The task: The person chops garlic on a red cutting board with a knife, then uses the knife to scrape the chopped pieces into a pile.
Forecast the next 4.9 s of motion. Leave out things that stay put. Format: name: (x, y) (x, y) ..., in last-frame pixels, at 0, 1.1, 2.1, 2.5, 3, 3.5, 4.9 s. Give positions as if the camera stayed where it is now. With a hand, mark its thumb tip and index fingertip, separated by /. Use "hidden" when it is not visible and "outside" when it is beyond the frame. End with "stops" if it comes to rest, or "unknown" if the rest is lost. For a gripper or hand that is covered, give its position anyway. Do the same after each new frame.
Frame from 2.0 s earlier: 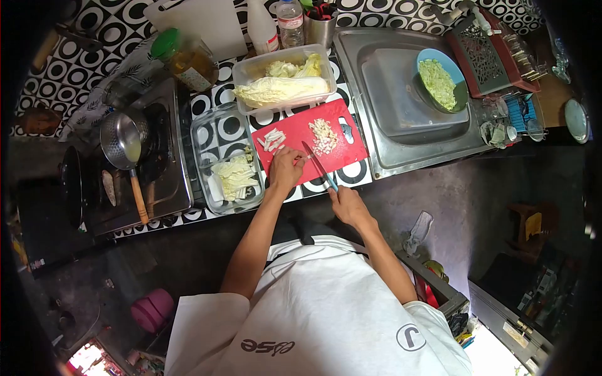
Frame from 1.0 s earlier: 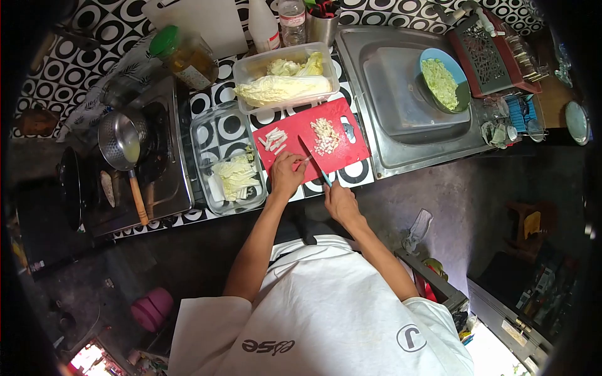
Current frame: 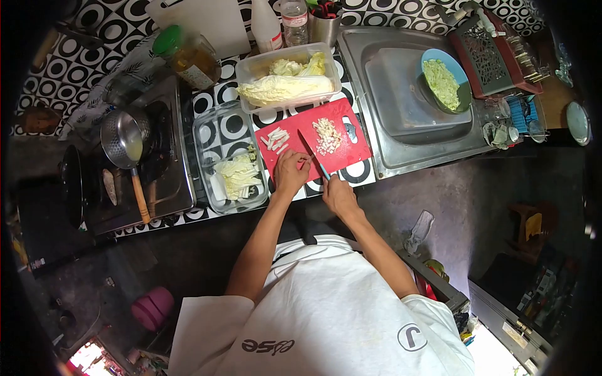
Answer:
knife with a blue handle: (316, 158) (316, 157) (319, 164) (324, 172) (326, 170) (324, 169) (316, 163)
pale garlic strip: (282, 149) (282, 149) (282, 149) (281, 148) (297, 157) (307, 157) (305, 158)
left hand: (308, 162)/(307, 158) (309, 160)/(308, 157) (293, 161)/(291, 153) (285, 158)/(281, 148) (291, 164)/(291, 152) (301, 163)/(305, 155) (300, 162)/(305, 156)
right hand: (325, 181)/(332, 186) (324, 178)/(331, 186) (329, 188)/(336, 193) (336, 193)/(343, 198) (336, 192)/(343, 199) (333, 191)/(341, 200) (324, 187)/(332, 193)

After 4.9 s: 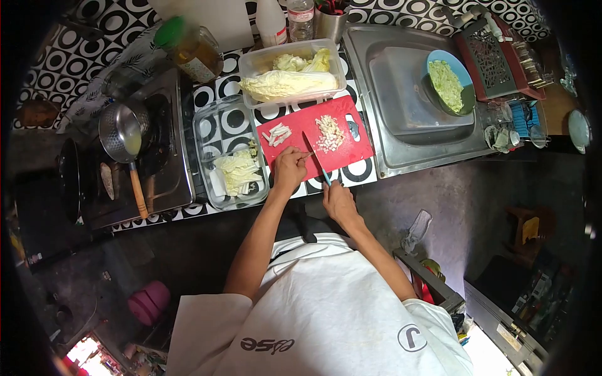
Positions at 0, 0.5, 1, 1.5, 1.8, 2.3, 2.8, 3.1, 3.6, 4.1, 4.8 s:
knife with a blue handle: (318, 161) (315, 153) (318, 164) (313, 150) (318, 162) (315, 160) (315, 160) (317, 166) (313, 157) (313, 161) (322, 173)
left hand: (301, 159)/(307, 153) (303, 159)/(307, 152) (304, 157)/(307, 152) (305, 156)/(304, 153) (306, 156)/(304, 153) (307, 157)/(306, 153) (308, 156)/(305, 153) (305, 157)/(305, 153) (306, 157)/(304, 153) (304, 157)/(304, 154) (283, 148)/(281, 138)
right hand: (326, 185)/(333, 191) (322, 176)/(329, 185) (326, 190)/(333, 195) (320, 174)/(327, 181) (326, 188)/(333, 196) (324, 184)/(331, 189) (323, 186)/(330, 191) (326, 193)/(332, 197) (320, 180)/(328, 189) (322, 187)/(330, 191) (333, 195)/(340, 200)

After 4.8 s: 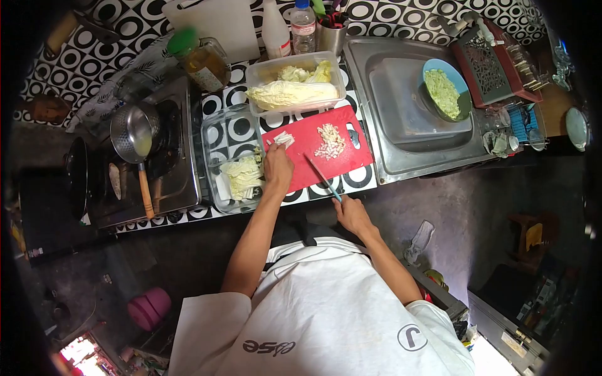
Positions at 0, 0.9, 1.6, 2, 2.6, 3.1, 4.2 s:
knife with a blue handle: (324, 180) (328, 167) (325, 170) (321, 164) (323, 170) (318, 161) (316, 161)
pale garlic strip: (270, 144) (299, 156) (313, 163) stops
left hand: (286, 154)/(285, 145) (292, 158)/(292, 150) (311, 167)/(314, 161) stops
right hand: (334, 200)/(341, 205) (334, 190)/(340, 198) (332, 193)/(338, 202) (328, 188)/(335, 194) (331, 194)/(337, 200) (326, 185)/(333, 190) (323, 183)/(331, 188)

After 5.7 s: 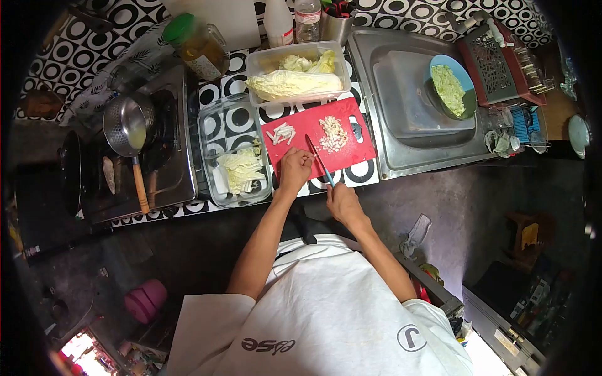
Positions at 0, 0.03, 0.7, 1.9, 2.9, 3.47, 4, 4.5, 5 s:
knife with a blue handle: (321, 163) (322, 164) (315, 151) (331, 148) (332, 163) (329, 160) (324, 159) (317, 148) (322, 162)
pale garlic strip: hidden hidden hidden hidden (286, 144) (312, 156) stops
left hand: (311, 159)/(311, 156) (311, 159)/(311, 156) (310, 159)/(310, 155) (314, 149)/(315, 142) (289, 150)/(287, 137) (305, 159)/(304, 156) (311, 158)/(308, 156) stops
right hand: (329, 187)/(334, 196) (329, 188)/(335, 196) (322, 174)/(329, 183) (335, 172)/(339, 180) (338, 186)/(344, 194) (335, 183)/(340, 192) (330, 184)/(337, 194) (324, 170)/(330, 177) (331, 186)/(337, 196)

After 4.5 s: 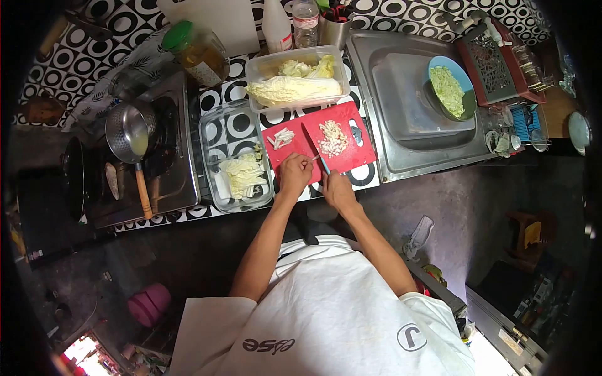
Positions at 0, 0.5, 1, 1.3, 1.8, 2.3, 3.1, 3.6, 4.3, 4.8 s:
knife with a blue handle: (318, 152) (323, 166) (316, 154) (318, 155) (321, 167) (319, 159) (315, 154) (319, 166) (316, 163) (313, 155)
right hand: (324, 174)/(331, 181) (331, 190)/(338, 200) (325, 179)/(332, 183) (324, 179)/(331, 186) (329, 191)/(337, 197) (326, 181)/(332, 190) (322, 177)/(329, 183) (326, 191)/(333, 197) (323, 186)/(330, 196) (321, 179)/(329, 184)

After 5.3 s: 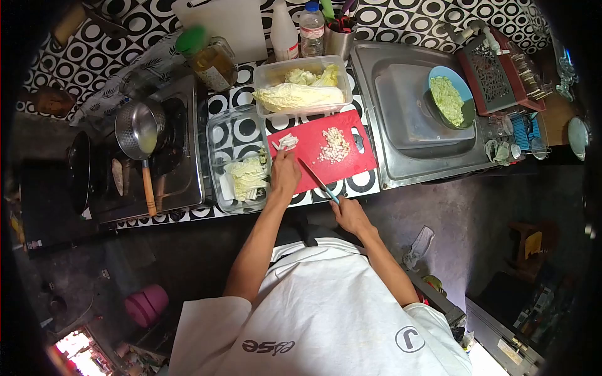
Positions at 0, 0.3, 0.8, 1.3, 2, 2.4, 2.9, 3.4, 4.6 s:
knife with a blue handle: (319, 182) (326, 175) (326, 172) (322, 175) (330, 179) (332, 172) (328, 174) (318, 158) (321, 163)
pale garlic strip: hidden (284, 145) (309, 160) (306, 164) (306, 163) (307, 166) (314, 161) stops
left hand: (292, 162)/(293, 154) (289, 155)/(290, 148) (306, 167)/(308, 158) (305, 165)/(304, 161) (301, 166)/(302, 163) (301, 170)/(302, 166) (312, 163)/(312, 160) stops
right hand: (332, 202)/(339, 207) (337, 196)/(342, 200) (334, 193)/(341, 202) (331, 197)/(338, 202) (341, 203)/(347, 208) (339, 195)/(345, 201) (336, 196)/(342, 206) (325, 180)/(331, 186) (327, 186)/(333, 194)

